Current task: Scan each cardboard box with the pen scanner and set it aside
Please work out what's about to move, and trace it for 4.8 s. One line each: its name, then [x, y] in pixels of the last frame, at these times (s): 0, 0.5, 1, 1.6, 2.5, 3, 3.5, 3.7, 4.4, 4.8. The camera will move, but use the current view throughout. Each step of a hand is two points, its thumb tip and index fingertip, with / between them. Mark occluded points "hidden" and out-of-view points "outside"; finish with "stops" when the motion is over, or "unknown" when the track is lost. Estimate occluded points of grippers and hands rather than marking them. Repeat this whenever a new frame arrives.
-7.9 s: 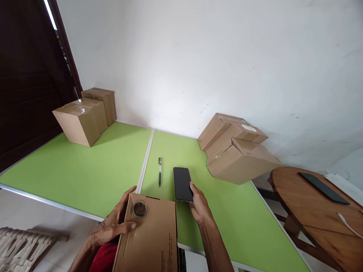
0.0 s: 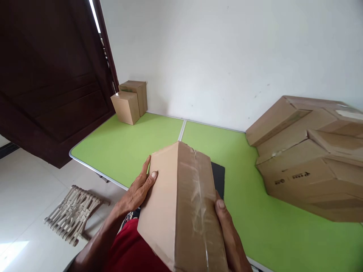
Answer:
plain taped cardboard box: [181, 208] [185, 209] [180, 165] [167, 186] [157, 189] [159, 182] [163, 206] [164, 217] [164, 233] [166, 230]
left hand: [156, 171]/[152, 160] [154, 175]/[155, 169] [146, 181]/[147, 188] [141, 177]/[138, 156] [168, 208]/[177, 237] [148, 211]/[168, 210] [154, 187]/[152, 168] [146, 181]/[147, 172] [182, 188]/[169, 190] [178, 187]/[168, 196]

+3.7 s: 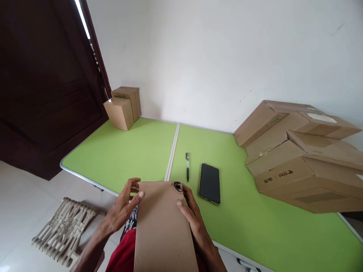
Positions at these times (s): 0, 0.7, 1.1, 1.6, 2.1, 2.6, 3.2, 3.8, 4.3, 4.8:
black and grey pen: [188, 166] [188, 166] [188, 166] [189, 164] [229, 173] [262, 232] [249, 209] [185, 162] [188, 169] [188, 169]
plain taped cardboard box: [164, 227] [166, 245] [168, 241] [176, 219] [178, 218] [178, 238] [174, 236] [167, 226] [166, 226] [170, 227]
left hand: [144, 190]/[144, 180] [181, 195]/[168, 197] [177, 194]/[167, 204] [177, 195]/[181, 188] [174, 189]/[179, 186] [171, 194]/[177, 190] [168, 193]/[173, 189] [159, 189]/[166, 188] [158, 188]/[164, 186] [162, 188]/[168, 187]
right hand: [180, 196]/[177, 182] [191, 203]/[189, 186] [186, 196]/[184, 189] [190, 168]/[190, 175] [209, 169]/[205, 173] [225, 213]/[220, 209] [226, 204]/[219, 205] [181, 168]/[183, 168] [197, 181]/[216, 183] [207, 189]/[208, 188]

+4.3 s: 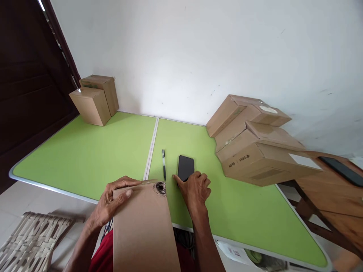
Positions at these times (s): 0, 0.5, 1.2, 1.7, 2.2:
black smartphone: [185, 169] [188, 177] [201, 234] hidden hidden
plain taped cardboard box: [143, 228] [148, 228] [150, 239] [147, 232] [151, 233]
left hand: [134, 189]/[142, 185] [139, 188]/[146, 185] [145, 196]/[153, 187] [143, 194]/[152, 186] [142, 192]/[150, 187]
right hand: [175, 174]/[192, 173] [184, 180]/[185, 178] [219, 222]/[180, 217] unknown

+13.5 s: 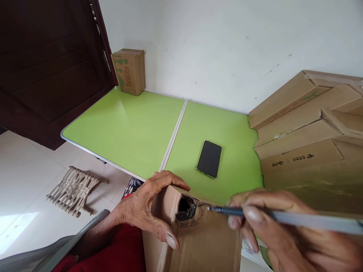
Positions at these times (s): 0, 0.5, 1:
small plain cardboard box: [193, 236] [190, 222] [184, 224]
left hand: [180, 271]/[190, 193] [163, 260]/[183, 187] [157, 250]/[177, 186]

